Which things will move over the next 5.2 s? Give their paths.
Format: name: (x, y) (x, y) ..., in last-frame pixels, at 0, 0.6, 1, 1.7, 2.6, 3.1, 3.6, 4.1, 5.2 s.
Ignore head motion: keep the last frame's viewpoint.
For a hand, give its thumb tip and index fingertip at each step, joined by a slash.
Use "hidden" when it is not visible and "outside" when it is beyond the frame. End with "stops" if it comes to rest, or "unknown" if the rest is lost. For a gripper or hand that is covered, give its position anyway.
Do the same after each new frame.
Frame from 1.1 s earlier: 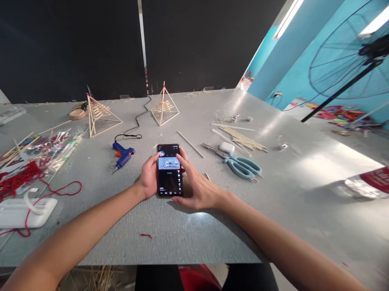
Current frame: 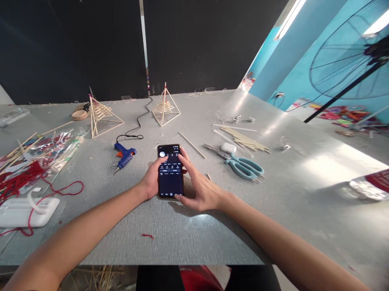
black smartphone: (170, 171) (170, 171) (173, 172) (174, 176) (175, 177) (178, 187) (186, 219) stops
left hand: (168, 157)/(178, 163) (164, 154)/(179, 157) (165, 155)/(181, 157) (170, 161)/(183, 160) (168, 156)/(181, 159) (163, 155)/(172, 157) (180, 168)/(186, 178) (187, 172)/(186, 176) (189, 173)/(187, 174)
right hand: (177, 197)/(180, 155) (178, 190)/(187, 150) (177, 190)/(187, 150) (180, 190)/(187, 150) (188, 172)/(188, 149) (186, 173)/(186, 153) (197, 180)/(183, 171) (188, 173)/(187, 173) (189, 173)/(187, 174)

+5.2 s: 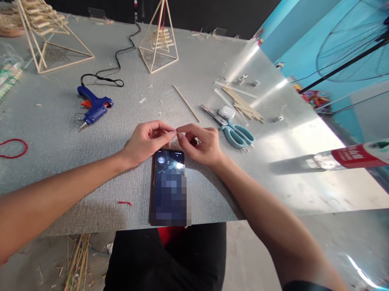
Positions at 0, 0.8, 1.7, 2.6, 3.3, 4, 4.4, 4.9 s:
left hand: (179, 135)/(176, 135) (178, 135)/(179, 134) (176, 136)/(179, 135) (167, 128)/(172, 129) (158, 123)/(162, 124) (160, 122)/(165, 118) stops
right hand: (178, 135)/(176, 137) (180, 135)/(177, 137) (179, 136)/(178, 138) (172, 148)/(171, 125) (174, 228)/(152, 142) (174, 146)/(171, 113) (177, 141)/(171, 114) (179, 139)/(173, 113)

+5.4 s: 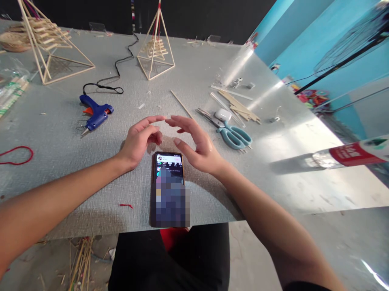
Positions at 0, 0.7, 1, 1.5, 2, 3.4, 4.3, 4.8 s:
right hand: (176, 143)/(170, 119) (162, 171)/(157, 127) (163, 165)/(158, 126) (162, 167)/(159, 126) (162, 168)/(159, 125) (165, 206)/(154, 140) (163, 167)/(165, 123) (167, 210)/(159, 131)

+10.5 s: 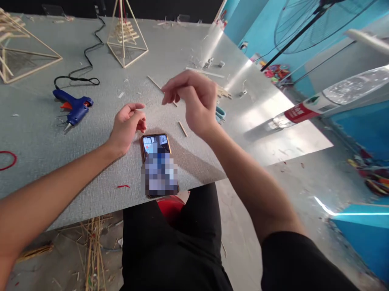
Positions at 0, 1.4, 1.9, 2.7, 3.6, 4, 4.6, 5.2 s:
left hand: (142, 114)/(141, 107) (137, 124)/(138, 112) (138, 121)/(142, 120) (138, 123)/(144, 121) (138, 124)/(145, 121) (138, 124)/(145, 122) (138, 124)/(144, 122) (140, 113)/(140, 113)
right hand: (171, 100)/(155, 107) (177, 147)/(160, 130) (171, 146)/(158, 135) (168, 147)/(157, 137) (172, 150)/(155, 150) (166, 160)/(153, 132) (170, 149)/(158, 131) (161, 107)/(150, 117)

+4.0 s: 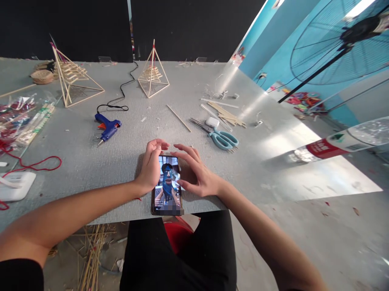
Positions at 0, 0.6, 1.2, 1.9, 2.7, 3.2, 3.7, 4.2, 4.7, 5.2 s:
left hand: (159, 146)/(165, 145) (159, 146)/(164, 144) (162, 137)/(162, 137) (172, 148)/(160, 145) (170, 149)/(153, 150) (172, 163)/(154, 153) (172, 145)/(154, 151) (169, 156)/(154, 153) (165, 170)/(155, 156) (166, 173)/(154, 157)
right hand: (179, 181)/(171, 154) (184, 172)/(175, 154) (180, 135)/(169, 141) (178, 134)/(171, 139) stops

